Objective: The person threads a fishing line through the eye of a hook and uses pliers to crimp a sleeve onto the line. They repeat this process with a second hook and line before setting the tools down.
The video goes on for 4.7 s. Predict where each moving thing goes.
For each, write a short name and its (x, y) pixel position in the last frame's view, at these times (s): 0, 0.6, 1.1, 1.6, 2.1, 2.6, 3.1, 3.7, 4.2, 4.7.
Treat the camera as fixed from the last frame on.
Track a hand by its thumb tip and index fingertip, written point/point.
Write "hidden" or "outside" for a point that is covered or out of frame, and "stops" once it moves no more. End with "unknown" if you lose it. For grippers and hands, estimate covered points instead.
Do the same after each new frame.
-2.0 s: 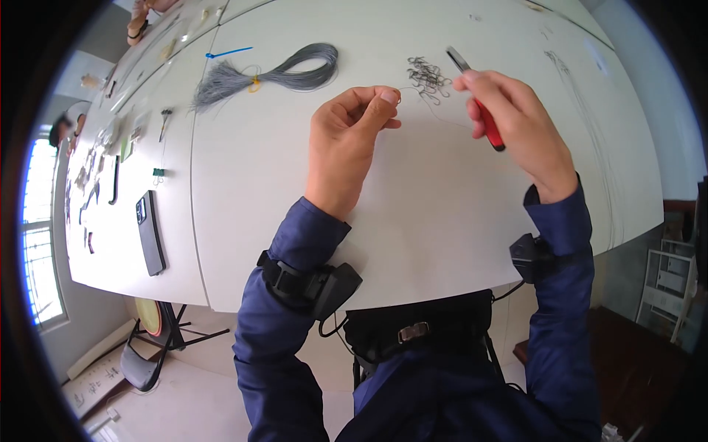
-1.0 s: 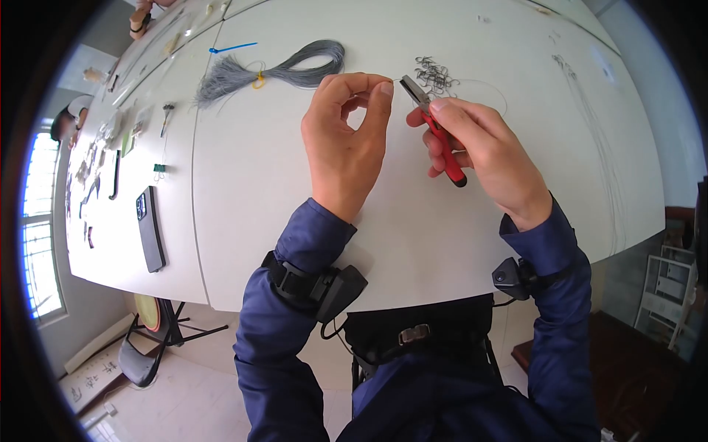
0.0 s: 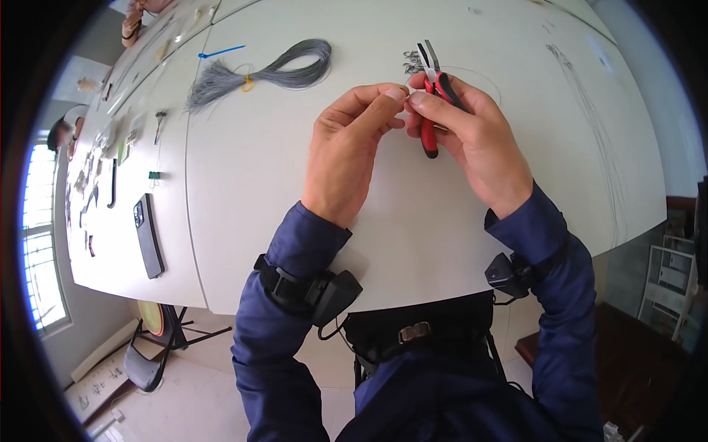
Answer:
red-handled pliers: (436, 91) (437, 97) (412, 101) (405, 109) (406, 107) (416, 106) (407, 107) (410, 106) (409, 110) (413, 113)
fishing hook with attached line: (407, 96) (413, 105) (371, 80) (374, 83) (373, 83) (368, 77) (376, 81) (377, 80) (376, 82) (371, 79)
left hand: (386, 95)/(401, 92) (400, 108)/(405, 90) (365, 89)/(358, 83) (367, 91)/(361, 86) (368, 89)/(362, 85) (363, 84)/(355, 81) (371, 89)/(366, 89) (371, 88)/(363, 89) (370, 90)/(366, 90) (366, 86)/(359, 87)
right hand: (421, 90)/(408, 89) (435, 100)/(413, 95) (411, 108)/(412, 119) (401, 118)/(407, 123) (402, 115)/(409, 124) (419, 115)/(422, 130) (404, 113)/(413, 123) (406, 112)/(414, 122) (401, 117)/(414, 125) (405, 121)/(418, 130)

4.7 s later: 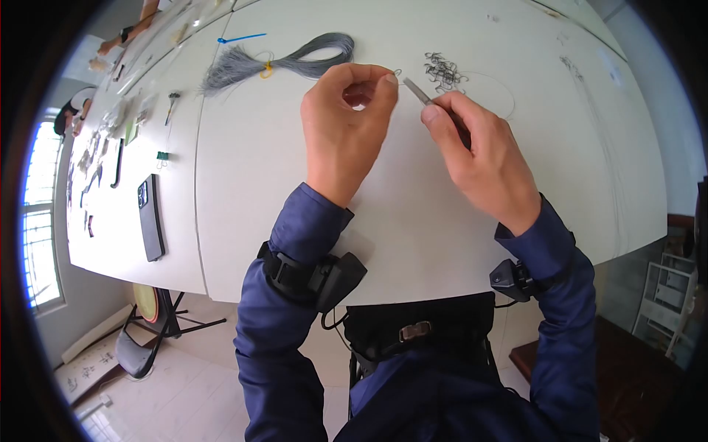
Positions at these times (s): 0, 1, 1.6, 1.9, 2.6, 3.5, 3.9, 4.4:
red-handled pliers: (436, 108) (429, 170) stops
fishing hook with attached line: (397, 73) (416, 80) (419, 85) (382, 73) hidden hidden hidden hidden
left hand: (392, 79)/(384, 80) (397, 84)/(415, 90) (401, 84)/(418, 95) (371, 74)/(388, 80) (380, 77)/(391, 73) (371, 78)/(381, 74) (280, 61)/(280, 47) (289, 78)/(273, 56)
right hand: (428, 115)/(438, 126) (428, 103)/(426, 112) (433, 112)/(432, 122) (563, 134)/(548, 156) unknown

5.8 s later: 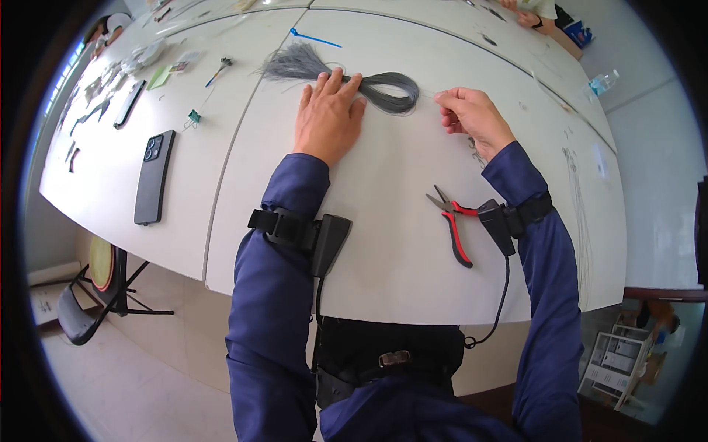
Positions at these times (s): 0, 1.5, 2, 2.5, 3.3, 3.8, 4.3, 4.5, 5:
strand of gray fishing line: (431, 95) (471, 148) (552, 177) (542, 168) (530, 170) (530, 166) (544, 172) (541, 171) (539, 168)
small metal fishing hook: hidden hidden hidden hidden hidden (474, 125) (494, 159) stops
left hand: (360, 100)/(356, 74) (459, 124)/(458, 128) (497, 151)/(489, 151) (476, 140)/(480, 130) (467, 137)/(468, 134) (474, 123)/(467, 124) (490, 155)/(491, 156) (491, 154)/(488, 154) (487, 154)/(482, 159)
right hand: (437, 95)/(437, 104) (527, 165)/(532, 149) (508, 162)/(496, 162) (552, 147)/(537, 151) (534, 150)/(522, 156) (527, 151)/(514, 156) (500, 163)/(487, 170) stops

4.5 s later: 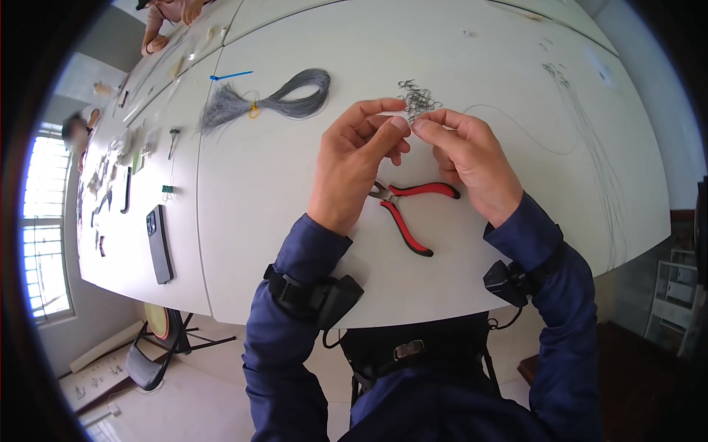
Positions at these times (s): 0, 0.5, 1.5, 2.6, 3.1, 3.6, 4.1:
strand of gray fishing line: (490, 107) (484, 105) (480, 103) stops
small metal fishing hook: (410, 124) (409, 121) (397, 114) (408, 138) (411, 132) stops
left hand: (400, 118)/(406, 117) (397, 119)/(403, 125) (390, 110)/(392, 121) (406, 140)/(404, 148) (409, 135)/(407, 147) (406, 135)/(405, 144) (404, 135)/(404, 140)
right hand: (420, 122)/(415, 134) (419, 120)/(412, 132) (415, 140)/(421, 151) (415, 133)/(414, 128) (418, 122)/(416, 120) (417, 119)/(414, 118) (413, 124)/(413, 125)

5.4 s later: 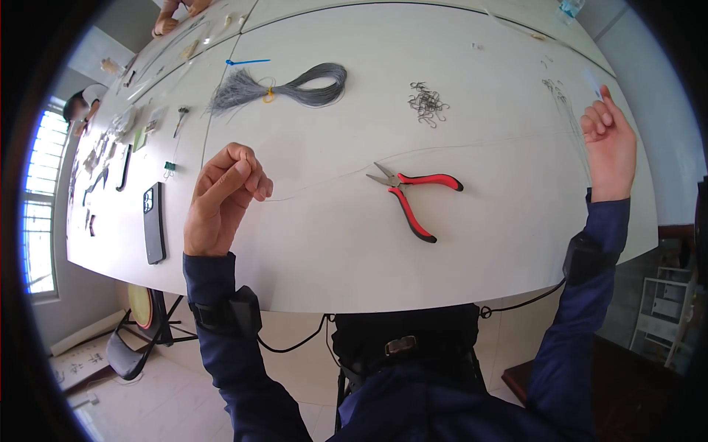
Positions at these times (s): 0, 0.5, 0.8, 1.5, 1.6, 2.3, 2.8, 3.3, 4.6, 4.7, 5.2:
strand of gray fishing line: (415, 150) (376, 189) (383, 197) (385, 219) stops
small metal fishing hook: (248, 162) (428, 117) (428, 131) (421, 137) (420, 137) (417, 141) (418, 142) (418, 143) (418, 137) stops
left hand: (242, 163)/(249, 167) (419, 125)/(420, 128) (422, 134)/(421, 134) (411, 141)/(407, 137) (410, 142)/(405, 138) (408, 145)/(403, 141) (410, 146)/(404, 141) (408, 147)/(404, 143) (409, 141)/(408, 136) (408, 141)/(409, 135) (414, 144)/(412, 136)
right hand: (605, 104)/(595, 86) (455, 120)/(433, 100) (433, 140)/(420, 119) (436, 132)/(438, 134) (435, 134)/(438, 135) (433, 140)/(434, 138) (432, 140)/(433, 139) (431, 140)/(432, 141) (431, 131)/(429, 136) (431, 131)/(430, 135) (426, 134)/(426, 141)

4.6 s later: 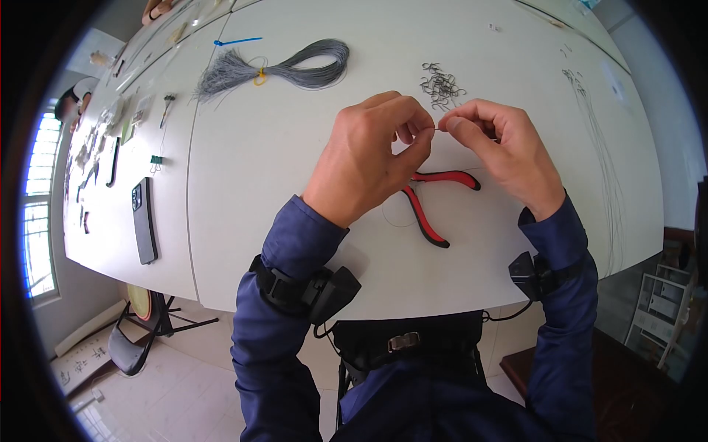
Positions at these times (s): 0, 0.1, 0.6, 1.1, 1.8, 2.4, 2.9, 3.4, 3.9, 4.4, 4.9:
strand of gray fishing line: (393, 224) (393, 225) (394, 224) (394, 224) (395, 226) (448, 160) (448, 160) (494, 161) (489, 164) (487, 162) (437, 193)
small metal fishing hook: (436, 129) (438, 129) (441, 130) (440, 130) (440, 122) (439, 123) (437, 114) (422, 105) (420, 103) (415, 102) (424, 114)
left hand: (425, 134)/(425, 128) (425, 135)/(426, 128) (431, 138)/(430, 128) (433, 137)/(430, 123) (431, 128)/(425, 124) (430, 128)/(423, 122) (432, 119)/(425, 120) (412, 109)/(411, 112) (411, 109)/(408, 112) (406, 106)/(401, 108) (413, 117)/(411, 114)
right hand: (451, 123)/(447, 127) (451, 123)/(448, 127) (445, 126)/(444, 133) (446, 126)/(444, 133) (453, 110)/(449, 116) (451, 111)/(450, 118) (449, 111)/(445, 115) (409, 308)/(383, 290) (310, 346)/(304, 305) (340, 299)/(325, 254) (439, 124)/(441, 107)

